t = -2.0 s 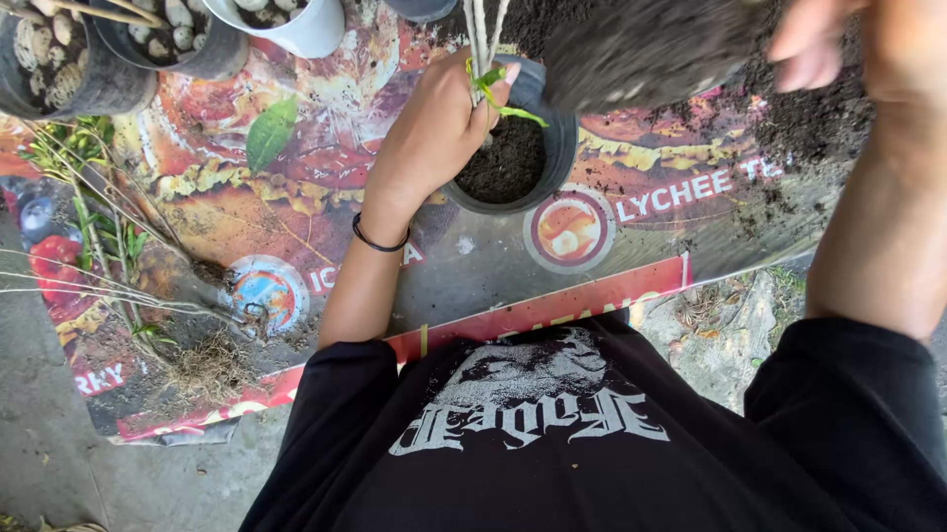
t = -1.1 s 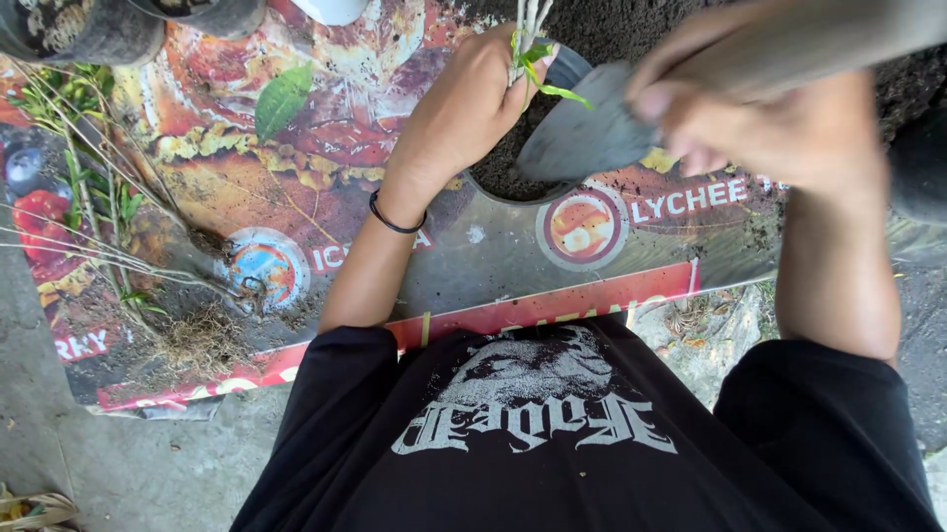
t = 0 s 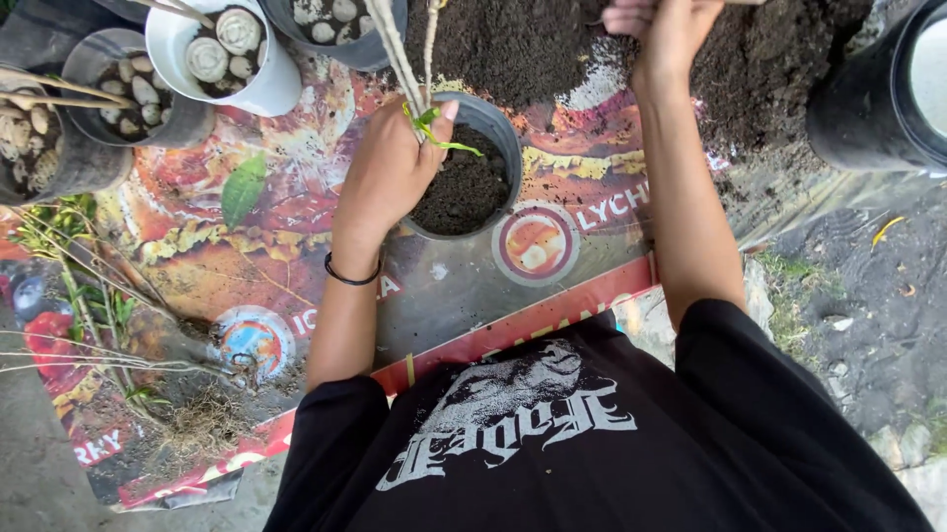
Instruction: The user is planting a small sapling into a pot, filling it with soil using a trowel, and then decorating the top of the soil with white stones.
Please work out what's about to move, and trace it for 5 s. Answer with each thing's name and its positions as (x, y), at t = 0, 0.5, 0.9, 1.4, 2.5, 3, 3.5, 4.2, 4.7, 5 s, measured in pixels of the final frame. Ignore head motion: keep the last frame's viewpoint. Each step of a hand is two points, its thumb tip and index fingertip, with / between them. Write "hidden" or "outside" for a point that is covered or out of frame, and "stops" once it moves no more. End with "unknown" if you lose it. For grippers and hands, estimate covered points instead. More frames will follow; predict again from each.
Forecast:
metal trowel with wooden handle: (685, 90) (672, 16) (708, 14) (604, 60) (519, 142) (518, 104) (523, 111) (533, 123) (513, 148) (519, 146)
sapling with pale stems and green leaves: (417, 92) (411, 105) (397, 99) (406, 100) (421, 96) (415, 91) (420, 92) (420, 93) (427, 87) (431, 92)
left hand: (451, 111)/(433, 123) (463, 111)/(433, 99) (427, 105)/(395, 78) (430, 106)/(395, 79) (438, 101)/(430, 79) (431, 99)/(425, 82) (435, 107)/(423, 89) (437, 105)/(425, 89) (441, 105)/(430, 90) (442, 105)/(433, 87)
right hand: outside outside/(715, 3) outside (675, 95)/(655, 95) (546, 116)/(531, 119) (539, 59)/(526, 68) unknown

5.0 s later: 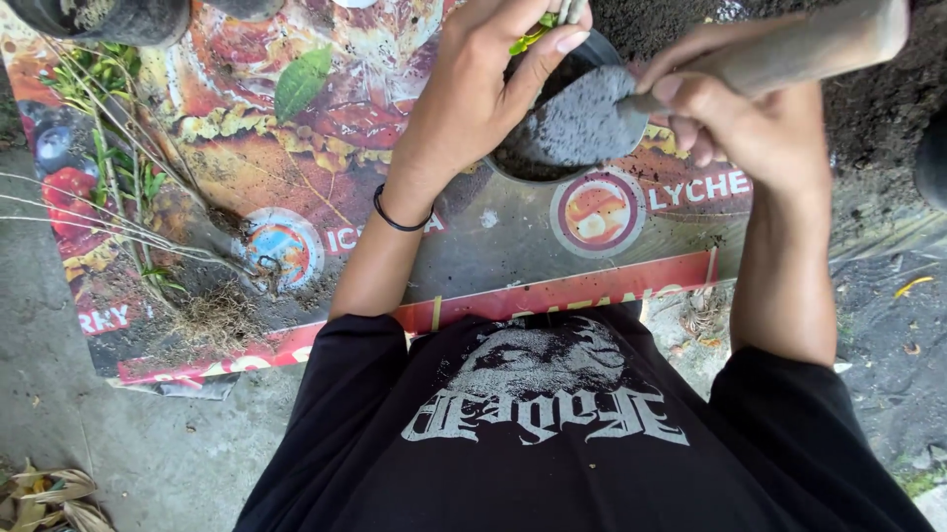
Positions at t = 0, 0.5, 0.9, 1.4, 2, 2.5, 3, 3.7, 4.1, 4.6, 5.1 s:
metal trowel with wooden handle: (636, 103) (829, 161) (745, 102) (777, 5) (824, 5) (701, 92) (680, 102) (674, 103) (710, 41) (685, 65) (696, 79)
sapling with pale stems and green leaves: (567, 12) (547, 20) (521, 32) (530, 41) (558, 38) (568, 36) (549, 36) stops
left hand: (575, 31)/(570, 6) (569, 32)/(565, 23) (573, 48)/(573, 47) (578, 50)/(573, 52) (583, 48)/(571, 38) (581, 56)/(567, 41) (568, 48)/(565, 28) (579, 52)/(573, 36) (569, 43)/(566, 37) (566, 48)/(561, 44) (559, 46)/(561, 36)
right hand: (681, 71)/(656, 76) outside/(887, 179) (785, 98)/(768, 91) outside outside/(924, 76) (748, 108)/(732, 93) (757, 77)/(725, 82) (761, 49)/(725, 63) outside/(801, 49) (759, 25)/(731, 45) (699, 104)/(705, 86)

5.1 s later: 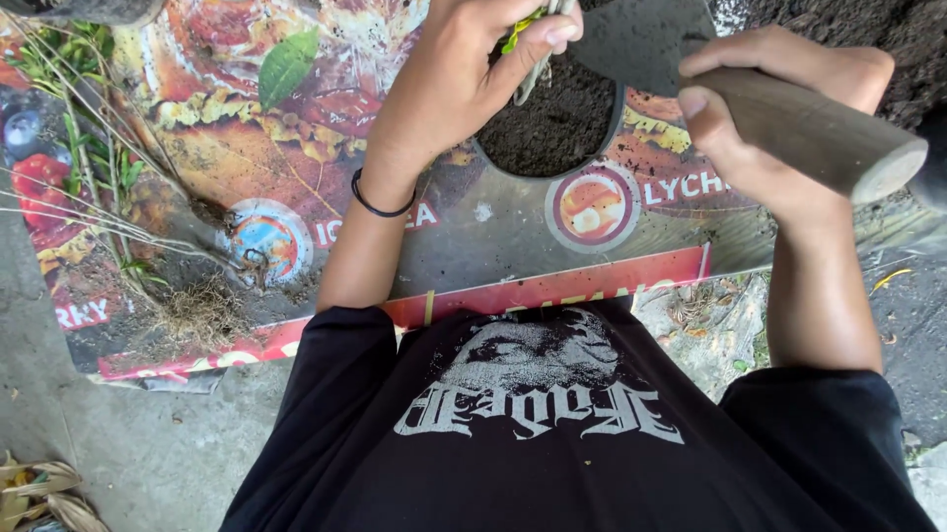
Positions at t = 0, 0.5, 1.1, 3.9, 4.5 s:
metal trowel with wooden handle: (695, 71) (712, 76) (644, 76) (780, 118) (780, 118)
sapling with pale stems and green leaves: (552, 22) (544, 20) (552, 23) outside outside
left hand: (557, 31)/(559, 22) (558, 34)/(560, 23) (561, 44)/(555, 36) (427, 238)/(412, 211) (432, 249)/(421, 225)
right hand: (698, 96)/(704, 78) (816, 66)/(779, 79) (749, 2)/(724, 21) outside outside

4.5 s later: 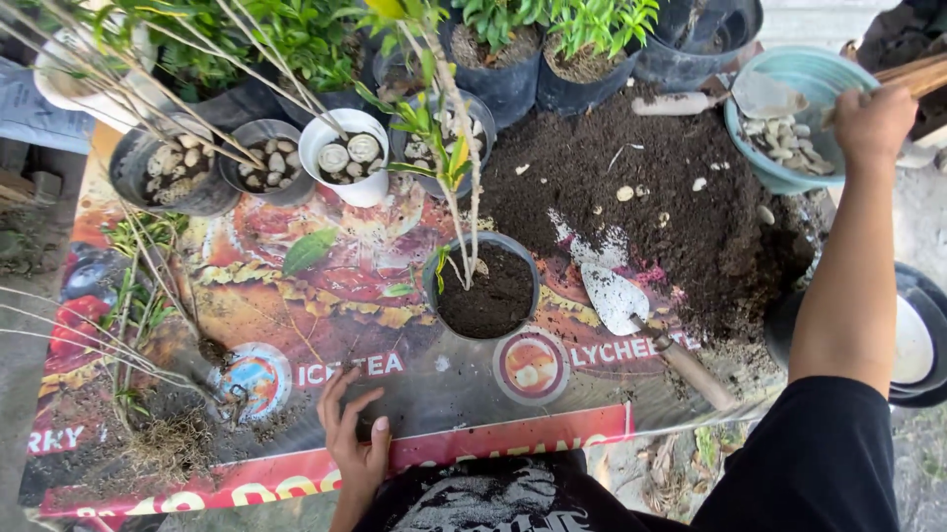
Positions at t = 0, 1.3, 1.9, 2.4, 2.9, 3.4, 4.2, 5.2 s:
angular white stone: hidden (524, 248) (491, 255) (487, 253) (492, 274) (493, 282) stops
small oval white stone: hidden hidden (547, 247) (576, 306) (575, 312) (563, 282) (511, 296) hidden
left hand: (383, 412)/(377, 390) (412, 321)/(417, 308) (395, 278)/(412, 278) (482, 251)/(477, 243) (495, 272)/(493, 267) (417, 227)/(456, 232) (507, 350)/(496, 345) (528, 372)/(518, 310)
right hand: (857, 98)/(864, 106) (523, 208)/(534, 235) (544, 209)/(550, 235) (590, 273)/(579, 301) (588, 281)/(577, 307) (577, 248)/(580, 276) (503, 270)/(535, 285) (585, 264)/(568, 290)

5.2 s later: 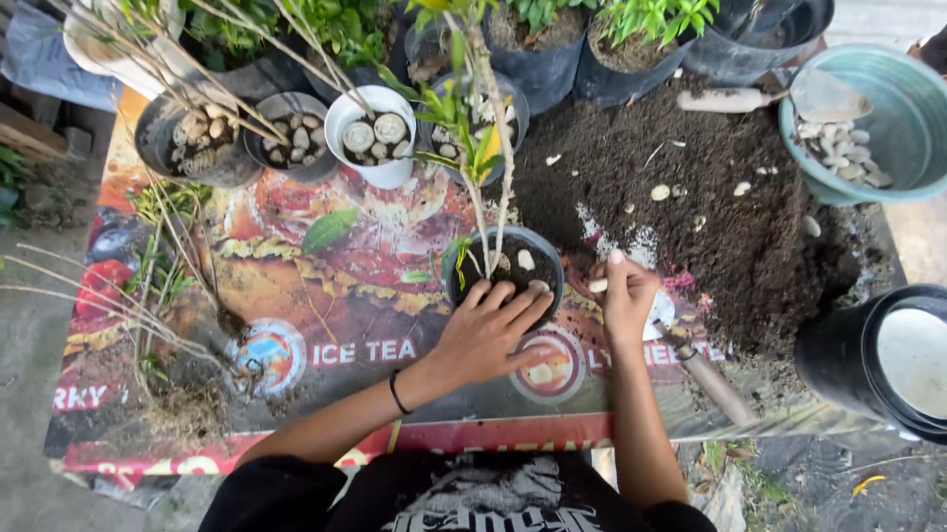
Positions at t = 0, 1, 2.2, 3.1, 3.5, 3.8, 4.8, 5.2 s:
sapling with pale stems and green leaves: (490, 207) (490, 207) (490, 207) (582, 292) (498, 206) stops
oval white stone: (598, 285) (540, 284) hidden hidden (536, 301) stops
oval white stone: hidden hidden hidden hidden hidden (607, 265) (517, 322) (509, 322)
left hand: (550, 355)/(545, 292) (545, 324)/(547, 293) (534, 364)/(533, 295) (532, 363)/(546, 306) (508, 330)/(536, 294) (506, 329)/(537, 291) (516, 352)/(518, 316) (505, 341)/(515, 325)
right hand: (616, 255)/(595, 280) (550, 276)/(566, 296) (608, 269)/(584, 290) (616, 255)/(603, 264) (618, 254)/(593, 268) (614, 266)/(591, 266) (598, 254)/(588, 260) (614, 264)/(596, 267)

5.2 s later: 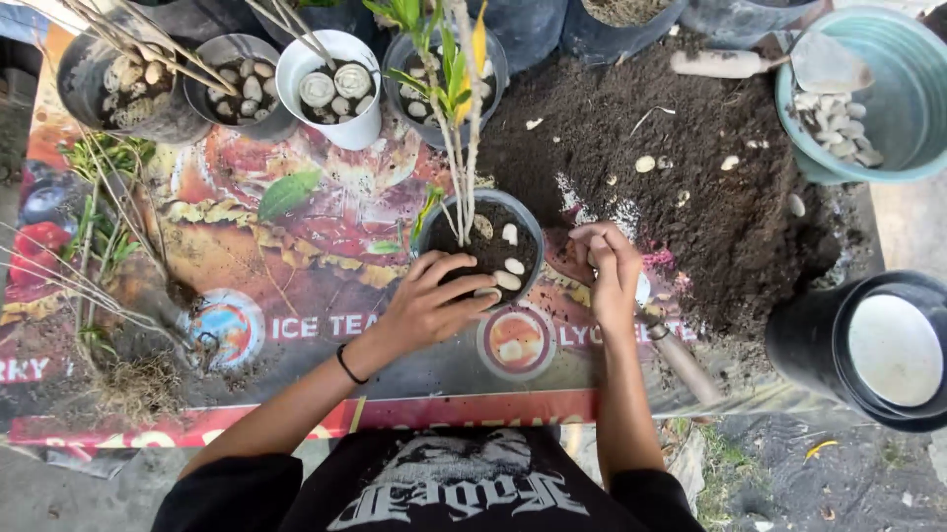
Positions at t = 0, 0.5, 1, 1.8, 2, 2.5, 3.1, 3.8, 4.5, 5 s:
oval white stone: (487, 294) (488, 285) (503, 282) stops
left hand: (482, 314)/(493, 298) (484, 308)/(491, 284) (483, 297)/(478, 266) (489, 308)/(483, 265) (489, 304)/(488, 270) (476, 299)/(476, 278) (482, 298)/(480, 284) (469, 305)/(462, 284) (444, 307)/(437, 278) (479, 300)/(464, 269)
right hand: (597, 235)/(578, 238) (569, 275)/(549, 255) (541, 272)/(546, 241) (620, 278)/(627, 267) (639, 281)/(646, 273) (663, 255)/(665, 256) (812, 128)/(834, 123) (821, 138)/(842, 125) (892, 77)/(893, 69) outside/(920, 22)

